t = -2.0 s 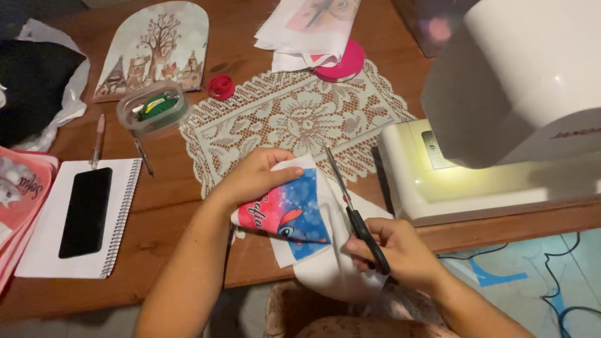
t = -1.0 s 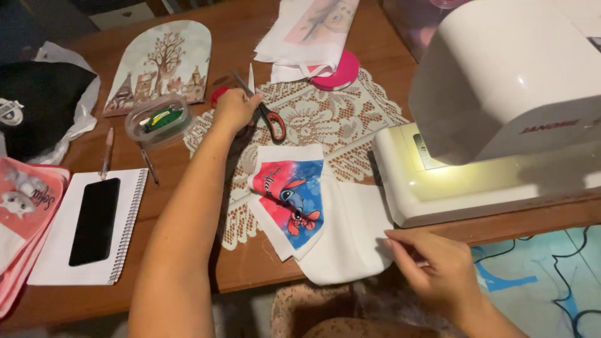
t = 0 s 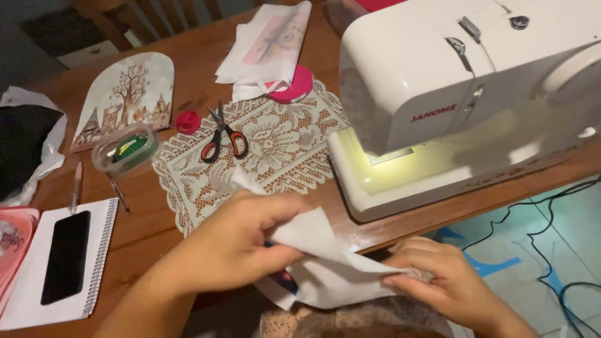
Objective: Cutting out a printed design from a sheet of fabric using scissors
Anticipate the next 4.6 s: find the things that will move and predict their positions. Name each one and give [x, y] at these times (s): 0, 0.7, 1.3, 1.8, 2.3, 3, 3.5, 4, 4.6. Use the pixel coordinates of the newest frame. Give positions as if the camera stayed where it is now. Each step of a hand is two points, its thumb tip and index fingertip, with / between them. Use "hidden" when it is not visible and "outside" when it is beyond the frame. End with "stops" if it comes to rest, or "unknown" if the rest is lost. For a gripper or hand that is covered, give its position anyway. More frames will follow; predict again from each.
white fabric with blue and pink Stitch print: [315, 258] [372, 229] [370, 196] [356, 200] [359, 198] [347, 175] [352, 165] stops
left hand: [303, 247]/[316, 239] [326, 174]/[324, 178] [303, 137]/[302, 139] [322, 114]/[318, 121] [351, 111]/[348, 110] [354, 107]/[344, 55] [385, 186]/[364, 176] [392, 218]/[368, 164] [404, 225]/[369, 198]
right hand: [385, 281]/[379, 275] [412, 160]/[420, 157] [441, 126]/[446, 127] [409, 207]/[408, 189] [409, 212]/[417, 188] [364, 210]/[378, 182] [422, 204]/[396, 193] [415, 222]/[394, 202] [457, 160]/[453, 157]

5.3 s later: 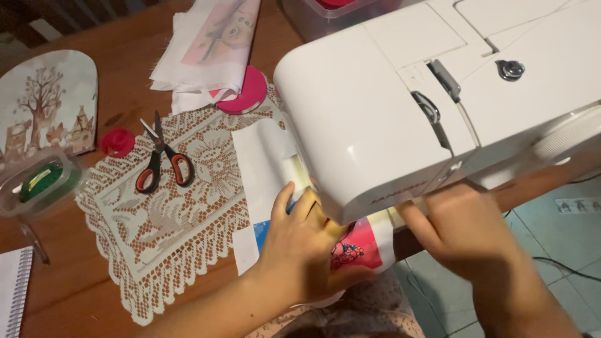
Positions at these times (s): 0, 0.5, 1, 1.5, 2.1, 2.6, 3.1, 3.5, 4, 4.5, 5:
white fabric with blue and pink Stitch print: [300, 218] [301, 217] [298, 215] [300, 214] [294, 218] [292, 216] [289, 213] [288, 208] [288, 202] [285, 197] [283, 191]
left hand: [372, 275]/[345, 223] [373, 285]/[355, 211] [371, 283]/[360, 212] [374, 294]/[366, 216] [380, 311]/[370, 225] [374, 304]/[364, 221] [367, 287]/[366, 223] [351, 256]/[364, 226] [353, 254]/[364, 226] [337, 256]/[362, 224] [333, 252]/[360, 224]

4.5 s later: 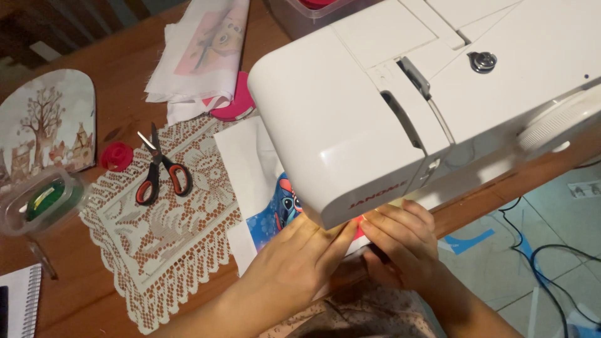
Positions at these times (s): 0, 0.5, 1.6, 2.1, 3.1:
left hand: [335, 255]/[357, 223] [330, 252]/[355, 223] [324, 238]/[348, 211] [327, 240]/[345, 208] [350, 240]/[345, 200]
right hand: [371, 251]/[364, 227] [367, 250]/[365, 221] [375, 251]/[373, 219] [380, 253]/[377, 223] [385, 251]/[377, 223]

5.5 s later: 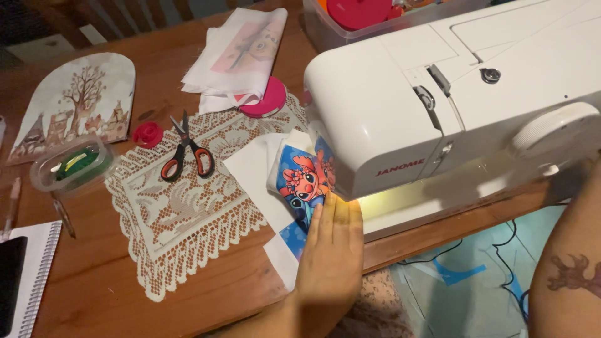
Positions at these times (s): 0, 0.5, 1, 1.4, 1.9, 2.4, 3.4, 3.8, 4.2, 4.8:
white fabric with blue and pink Stitch print: [293, 197] [289, 199] [301, 213] [314, 242] [312, 246] [313, 252] [311, 254] [309, 251] [307, 248] [301, 243]
left hand: [352, 241]/[354, 203] [327, 259]/[348, 222] [316, 298]/[321, 288] [415, 320]/[402, 321] [407, 321]/[402, 327] outside/[392, 332] [397, 266]/[383, 208] [394, 265]/[381, 205] [390, 260]/[377, 200] [392, 269]/[384, 209]

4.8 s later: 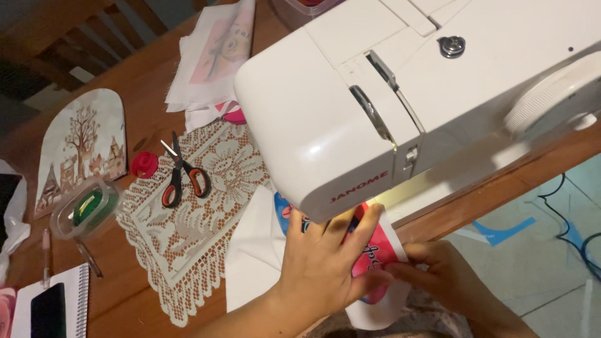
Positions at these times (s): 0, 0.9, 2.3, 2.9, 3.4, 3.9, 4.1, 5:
white fabric with blue and pink Stitch print: [302, 252] [296, 241] [293, 236] [294, 232] [295, 237] [294, 235] [291, 237] [282, 230]
left hand: [397, 271]/[377, 207] [396, 272]/[376, 209] [398, 287]/[365, 206] [337, 280]/[349, 248] [301, 290]/[299, 288] [354, 274]/[360, 230] [350, 256]/[363, 228] [356, 253]/[360, 227]
right hand: [387, 267]/[398, 280] [379, 255]/[410, 270] [381, 243]/[395, 256] [395, 241]/[378, 240] [402, 248]/[379, 243] [392, 250]/[375, 243] [394, 247]/[376, 242] [395, 239]/[372, 232]

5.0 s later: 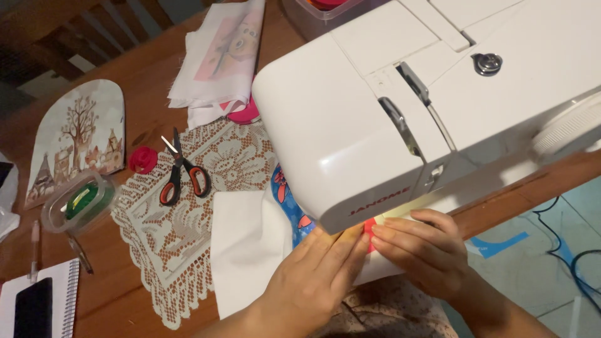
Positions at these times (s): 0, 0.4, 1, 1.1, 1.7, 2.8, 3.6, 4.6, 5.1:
white fabric with blue and pink Stitch print: [286, 235] [285, 234] [283, 224] [284, 224] [278, 221] [281, 235] [293, 242] [292, 253] [293, 246]
left hand: [361, 263]/[367, 237] [350, 258]/[368, 233] [346, 250]/[366, 223] [346, 250]/[365, 222] [340, 240]/[358, 215] [352, 245]/[354, 204] [376, 233]/[371, 228] [350, 273]/[352, 260] [339, 278]/[341, 282]
right hand: [400, 250]/[377, 242] [398, 255]/[374, 233] [383, 263]/[373, 227] [382, 264]/[374, 225] [393, 264]/[390, 227] [395, 261]/[389, 226] [399, 250]/[390, 228] unknown

